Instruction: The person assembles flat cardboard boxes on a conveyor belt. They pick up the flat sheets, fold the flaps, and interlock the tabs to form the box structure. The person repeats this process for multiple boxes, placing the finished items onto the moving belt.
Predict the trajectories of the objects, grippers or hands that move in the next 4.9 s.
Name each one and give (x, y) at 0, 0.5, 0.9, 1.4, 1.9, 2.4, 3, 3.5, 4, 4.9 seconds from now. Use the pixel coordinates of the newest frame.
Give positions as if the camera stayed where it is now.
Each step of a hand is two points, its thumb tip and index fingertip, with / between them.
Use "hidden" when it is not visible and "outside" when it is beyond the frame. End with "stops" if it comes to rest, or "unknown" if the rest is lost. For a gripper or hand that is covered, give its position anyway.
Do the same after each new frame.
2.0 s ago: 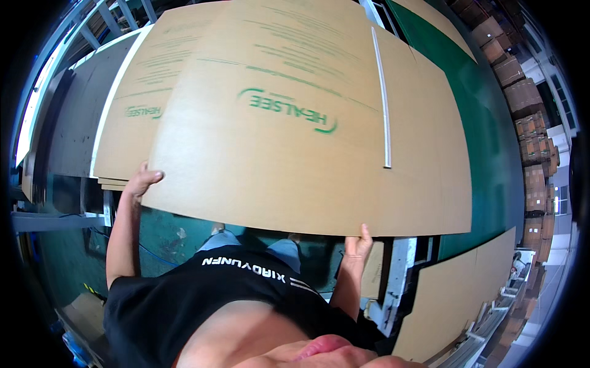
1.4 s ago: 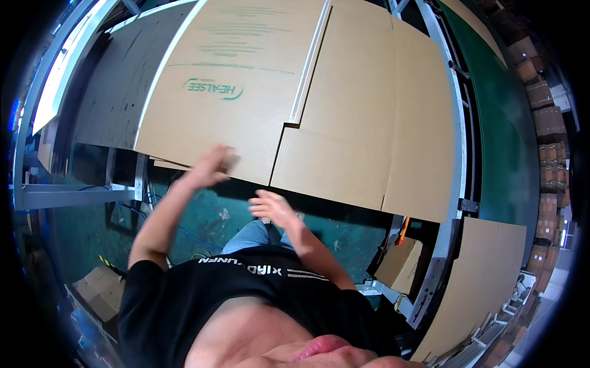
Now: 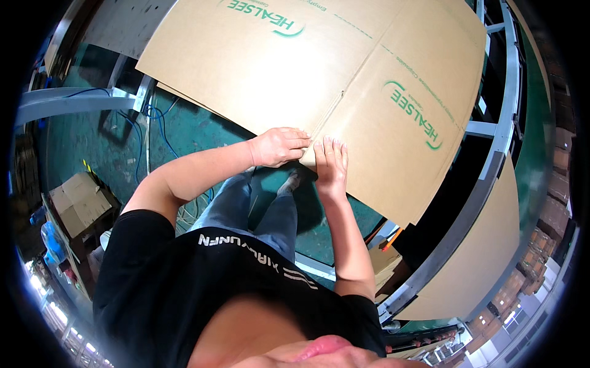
printed cardboard box blank: (332, 87) (352, 65) (364, 68) (374, 20) (431, 66) (400, 61) (502, 265) outside outside hidden
printed cardboard box blank: hidden hidden (462, 330) (462, 330) (462, 330) (457, 319) (461, 278) (492, 312) (504, 276) (492, 206)
left hand: (296, 157)/(301, 151) (303, 162)/(319, 146) (304, 168)/(321, 148) (241, 133)/(256, 112) (227, 85)/(239, 73) (249, 105)/(242, 87) (373, 190)/(399, 184) (435, 237)/(433, 227) (456, 233)/(456, 226) (160, 36)/(177, 19)
right hand: (322, 161)/(318, 141) (326, 167)/(323, 149) (378, 171)/(390, 153) (389, 163)/(403, 160) (382, 145)/(401, 137) (393, 318)/(396, 322) (384, 315)/(382, 313) (514, 346)/(515, 340) (448, 262)/(455, 269) (374, 220)/(386, 206)

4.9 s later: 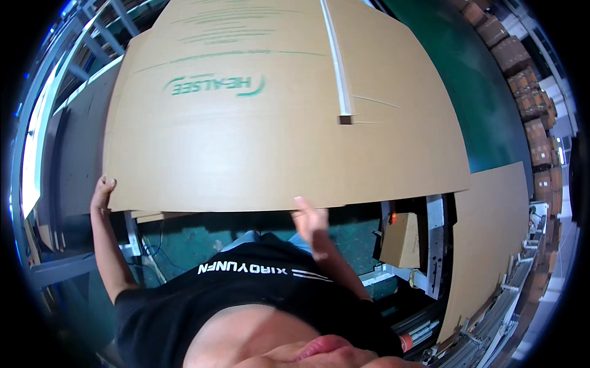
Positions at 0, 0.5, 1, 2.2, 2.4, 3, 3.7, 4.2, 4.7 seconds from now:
printed cardboard box blank: (286, 110) (191, 126) (240, 106) (158, 140) (155, 133) (257, 98) (257, 104) (232, 98) (153, 80)
left hand: (114, 182)/(117, 168) (211, 215)/(213, 188) (227, 199)/(229, 187) (230, 199)/(228, 191) (232, 203)/(228, 191) (229, 196)/(216, 169) (225, 195)/(211, 168) (230, 190)/(215, 164) (236, 191)/(221, 162)
right hand: (299, 199)/(302, 183) (233, 169)/(234, 161) (323, 262)/(321, 259) (259, 185)/(239, 177) (246, 187)/(228, 178) (228, 190)/(220, 182) (227, 190)/(222, 185) (234, 185)/(229, 181) (238, 186)/(229, 179)

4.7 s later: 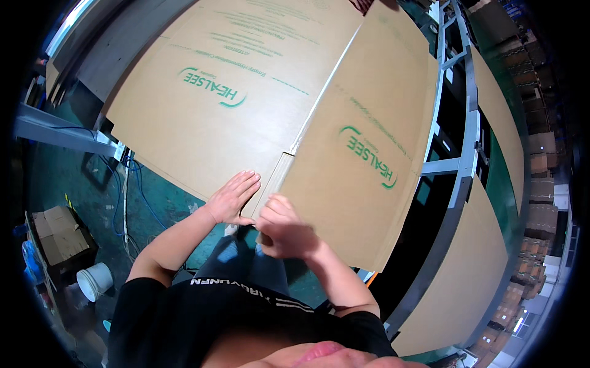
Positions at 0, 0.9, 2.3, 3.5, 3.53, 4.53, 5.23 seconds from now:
printed cardboard box blank: (290, 124) (245, 110) (235, 126) (318, 147) (320, 148) (293, 125) (277, 156)
left hand: (255, 221)/(260, 183) (268, 222)/(265, 215) (266, 227)/(267, 227) (252, 210)/(250, 180) (247, 208)/(246, 179) (261, 219)/(261, 184) (255, 228)/(257, 196)
right hand: (266, 240)/(264, 230) (406, 283)/(419, 282) (322, 231)/(330, 220) (259, 221)/(259, 210) (257, 224)/(258, 214) (265, 219)/(266, 209) (258, 230)/(256, 216)

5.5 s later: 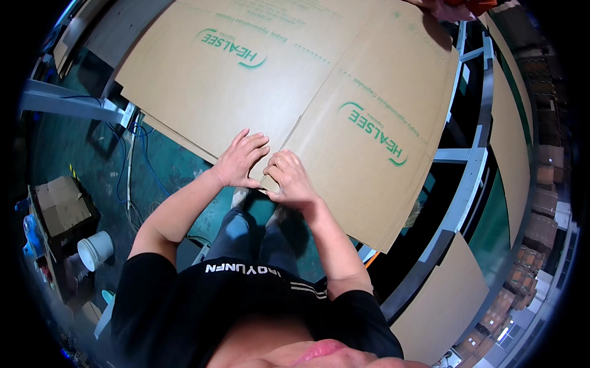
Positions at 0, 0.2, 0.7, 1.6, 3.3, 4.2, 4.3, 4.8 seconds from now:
printed cardboard box blank: (300, 101) (297, 115) (274, 109) (288, 94) (380, 125) (380, 125) (380, 125) hidden
printed cardboard box blank: (442, 304) (442, 304) (442, 304) (442, 304) (512, 309) (452, 216) (446, 199) (324, 111)
left hand: (261, 184)/(267, 149) (264, 188)/(269, 151) (261, 181)/(274, 154) (264, 189)/(265, 182) (458, 267)/(452, 262) (383, 226)/(385, 204) (338, 171)/(338, 146) (230, 159)/(237, 142)
right hand: (269, 189)/(267, 173) (268, 189)/(265, 174) (273, 193)/(270, 174) (331, 176)/(354, 165) unknown

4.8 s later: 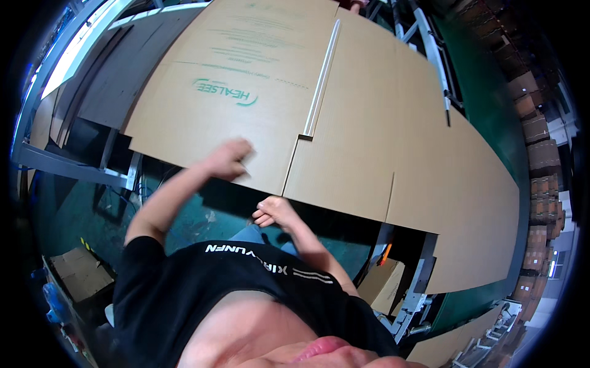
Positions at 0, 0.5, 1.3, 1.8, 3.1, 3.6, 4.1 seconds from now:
printed cardboard box blank: (300, 115) (297, 118) (308, 127) (278, 123) (276, 104) (272, 103) (326, 97)
left hand: (243, 171)/(245, 156) (278, 192)/(285, 177) (267, 185)/(273, 173) (273, 187)/(276, 175) (270, 185)/(277, 168) (270, 188)/(276, 168) (263, 189)/(273, 169)
right hand: (261, 203)/(259, 209) (296, 171)/(310, 153) (445, 188)/(460, 180) (295, 181)/(287, 169) (278, 189)/(272, 159) (366, 172)/(383, 167) (388, 177)/(399, 172)

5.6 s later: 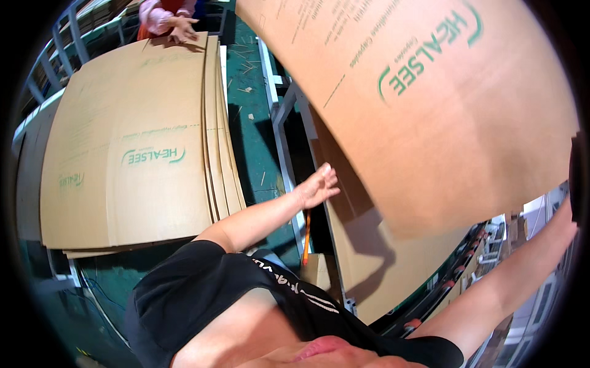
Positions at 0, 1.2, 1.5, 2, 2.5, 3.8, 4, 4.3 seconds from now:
printed cardboard box blank: hidden (100, 198) (61, 214) (106, 182) (55, 211) (113, 178) (129, 189) (124, 182)
left hand: (331, 169)/(335, 173) (57, 217)/(53, 207) (127, 252)/(126, 232) (131, 241)/(128, 235) (131, 238)/(128, 232) (127, 245)/(131, 232) (124, 244)/(131, 235) (121, 236)/(126, 224)

